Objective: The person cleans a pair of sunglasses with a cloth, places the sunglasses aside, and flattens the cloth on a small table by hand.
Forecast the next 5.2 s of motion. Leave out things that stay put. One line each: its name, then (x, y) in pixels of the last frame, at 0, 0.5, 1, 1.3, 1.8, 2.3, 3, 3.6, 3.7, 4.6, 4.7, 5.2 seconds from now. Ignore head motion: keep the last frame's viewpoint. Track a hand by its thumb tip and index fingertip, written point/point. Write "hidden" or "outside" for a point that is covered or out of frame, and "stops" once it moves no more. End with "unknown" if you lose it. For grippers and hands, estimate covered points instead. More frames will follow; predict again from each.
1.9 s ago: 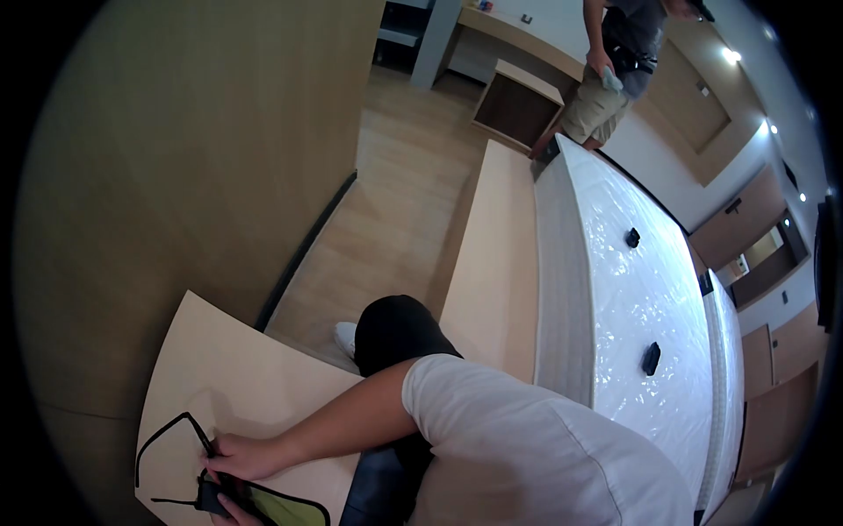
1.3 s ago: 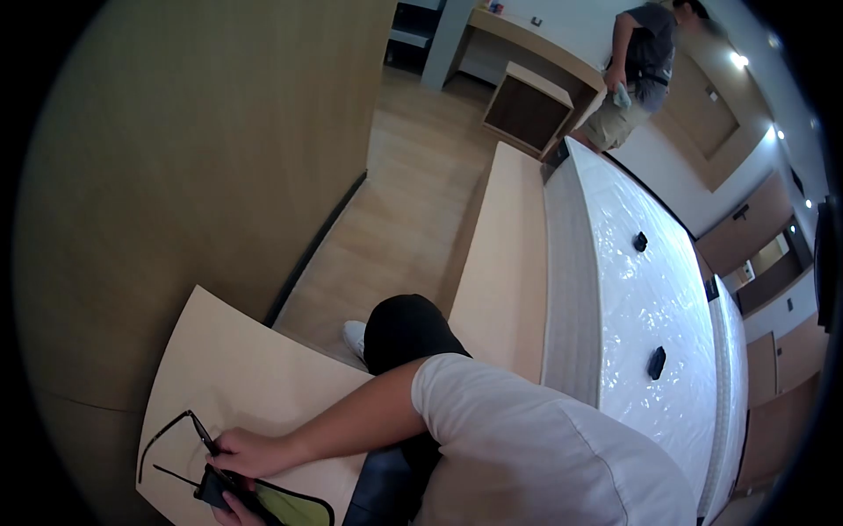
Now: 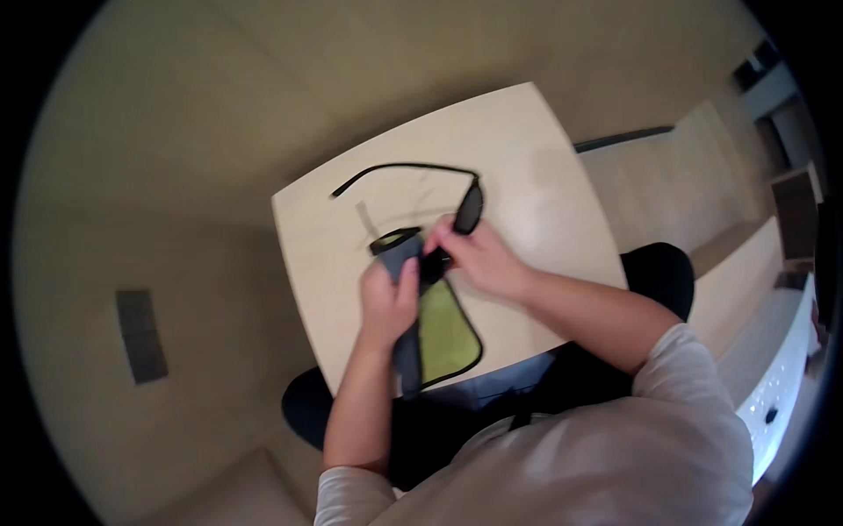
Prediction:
black sunglasses: (452, 234) (445, 244) (472, 213) (444, 243) (460, 233) (450, 220) (468, 205) (442, 238) (448, 227) (406, 227) (399, 222) (405, 248)
green and gray cleaning cloth: (428, 316) (411, 307) (437, 304) (422, 302) (426, 307) (425, 294) (436, 298) (414, 301) (417, 299) (415, 293) (410, 281) (417, 294)
left hand: (411, 261)/(414, 251) (336, 246)/(356, 237) (426, 258)/(428, 242) (370, 252)/(378, 236) (401, 250)/(409, 254) (366, 237)/(383, 239) (419, 244)/(420, 248) (326, 245)/(347, 240) (338, 239)/(358, 232) (368, 239)/(359, 228) (359, 235)/(346, 223) (357, 231)/(363, 232)
right hand: (438, 228)/(430, 248) (434, 248)/(450, 277) (463, 200)/(449, 230) (435, 254)/(449, 280) (443, 228)/(438, 252) (436, 225)/(437, 251) (452, 198)/(440, 223) (432, 248)/(441, 265) (433, 235)/(442, 260) (431, 259)/(422, 231) (436, 236)/(431, 194) (433, 245)/(419, 235)

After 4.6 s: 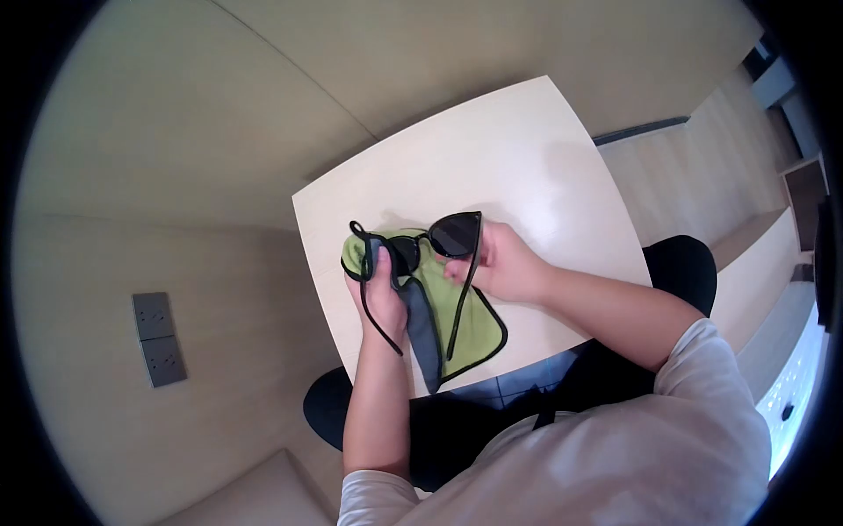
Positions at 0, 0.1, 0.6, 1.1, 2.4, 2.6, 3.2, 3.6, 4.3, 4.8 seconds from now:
black sunglasses: (424, 241) (416, 237) (423, 262) (421, 253) (424, 251) (424, 249) (420, 263) (423, 263) (440, 253) (421, 258)
left hand: (387, 252)/(378, 241) (378, 249)/(366, 237) (376, 245)/(382, 246) (404, 257)/(393, 236) (383, 243)/(390, 234) (406, 258)/(401, 237) (376, 252)/(392, 240) (397, 260)/(398, 243) (410, 286)/(414, 255) (370, 243)/(386, 237)
right hand: (448, 272)/(439, 245) (452, 252)/(446, 210) (450, 261)/(436, 251) (451, 253)/(433, 224) (448, 248)/(440, 245) (451, 243)/(438, 247) (448, 273)/(438, 260) (450, 271)/(440, 261) (476, 201)/(450, 223) (447, 261)/(435, 250)

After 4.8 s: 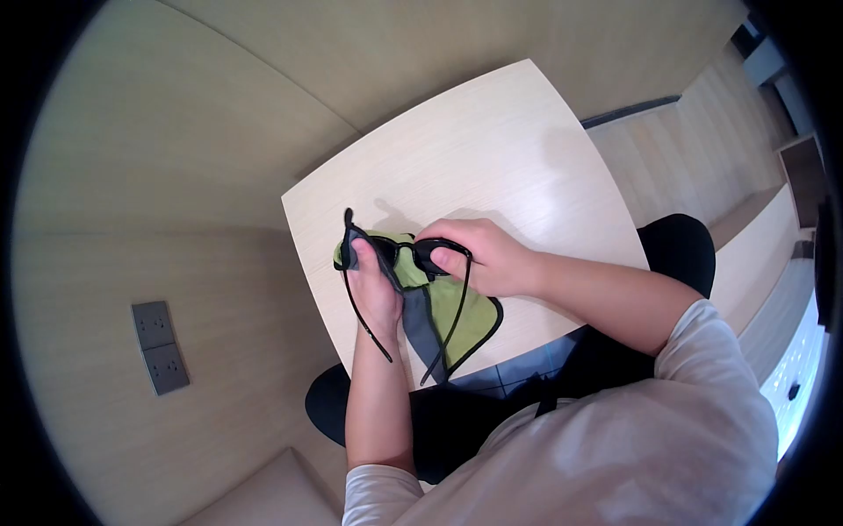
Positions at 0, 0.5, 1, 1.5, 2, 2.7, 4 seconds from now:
black sunglasses: (408, 250) (401, 227) (407, 230) (410, 239) (415, 232) (412, 242) (420, 240)
left hand: (356, 237)/(373, 230) (390, 241)/(376, 223) (393, 240)/(382, 224) (362, 235)/(375, 238) (399, 244)/(387, 218) (359, 235)/(372, 235) (400, 245)/(391, 229)
right hand: (435, 251)/(422, 240) (449, 213)/(440, 195) (452, 215)/(443, 195) (446, 222)/(438, 220) (452, 212)/(441, 206) (446, 219)/(435, 221) (448, 217)/(445, 228)

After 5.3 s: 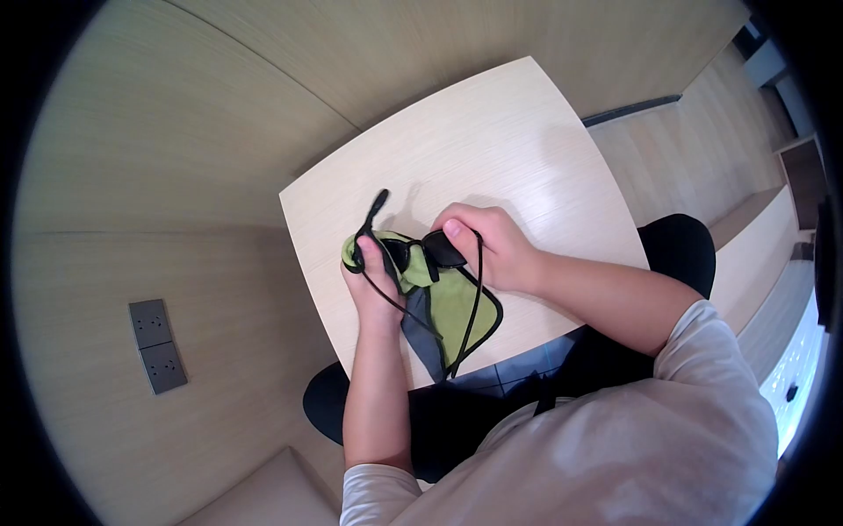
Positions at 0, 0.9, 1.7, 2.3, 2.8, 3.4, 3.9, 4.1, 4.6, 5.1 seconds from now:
black sunglasses: (416, 247) (379, 243) (375, 244) (384, 246) (386, 241) (388, 220) (398, 214) (402, 216) (405, 220) (401, 224)
green and gray cleaning cloth: (431, 299) (400, 283) (394, 298) (407, 279) (403, 287) (414, 277) (422, 276) (423, 277) (428, 282) (427, 284)
left hand: (361, 234)/(378, 236) (348, 228)/(345, 217) (335, 223)/(341, 221) (369, 225)/(355, 213) (356, 223)/(357, 225) (377, 218)/(371, 215) (374, 216)/(375, 211) (393, 228)/(388, 209) (369, 216)/(380, 222) (375, 217)/(381, 224)
right hand: (446, 221)/(443, 236) (434, 251)/(427, 237) (417, 272)/(426, 265) (418, 284)/(424, 271) (426, 265)/(432, 258) (430, 205)/(449, 199) (436, 209)/(430, 187) (442, 200)/(431, 186) (438, 209)/(428, 195) (436, 216)/(426, 200)

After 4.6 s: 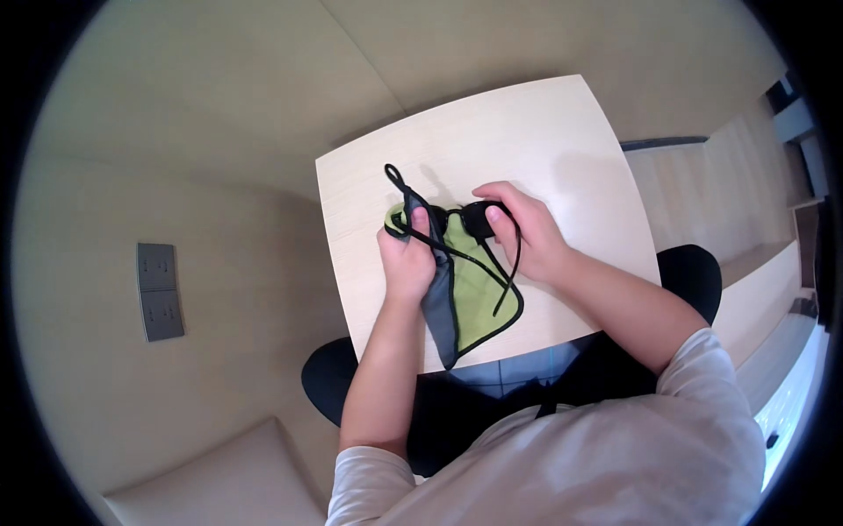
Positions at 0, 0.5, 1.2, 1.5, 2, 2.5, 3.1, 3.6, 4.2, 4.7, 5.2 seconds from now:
black sunglasses: (454, 217) (451, 220) (428, 250) (436, 240) (432, 222) (438, 187) (426, 207) (419, 219) (425, 215) (432, 214) (442, 220)
left hand: (420, 206)/(427, 215) (426, 208)/(429, 216) (398, 210)/(393, 205) (415, 207)/(416, 200) (424, 218)/(429, 207) (439, 221)/(441, 199) (434, 216)/(425, 196) (455, 236)/(449, 209) (454, 230)/(451, 211) (447, 225)/(449, 215) (457, 230)/(461, 221)
right hand: (490, 213)/(482, 198) (487, 219)/(480, 202) (473, 277)/(465, 260) (479, 286)/(484, 282) (482, 245)/(490, 244) (485, 235)/(491, 234) (476, 257)/(472, 247) (486, 231)/(480, 223) (475, 233)/(480, 227) (476, 236)/(483, 233) (473, 243)/(473, 208)

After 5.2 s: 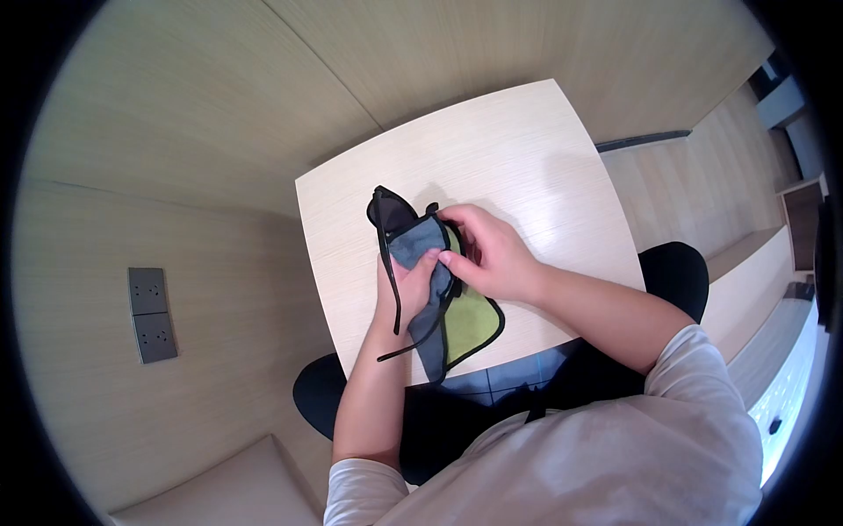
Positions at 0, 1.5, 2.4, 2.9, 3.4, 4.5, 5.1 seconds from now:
black sunglasses: (416, 234) (465, 233) (456, 220) (454, 211) (443, 228) (449, 216) (447, 237)
left hand: (433, 244)/(436, 234) (455, 265)/(457, 244) (388, 230)/(417, 221) (443, 258)/(442, 229) (414, 240)/(410, 219) (407, 237)/(428, 221) (423, 238)/(435, 235)
right hand: (447, 255)/(445, 221) (468, 239)/(437, 220) (455, 233)/(444, 221) (454, 228)/(448, 217) (447, 240)/(442, 233) (455, 226)/(452, 220) (454, 239)/(438, 235)

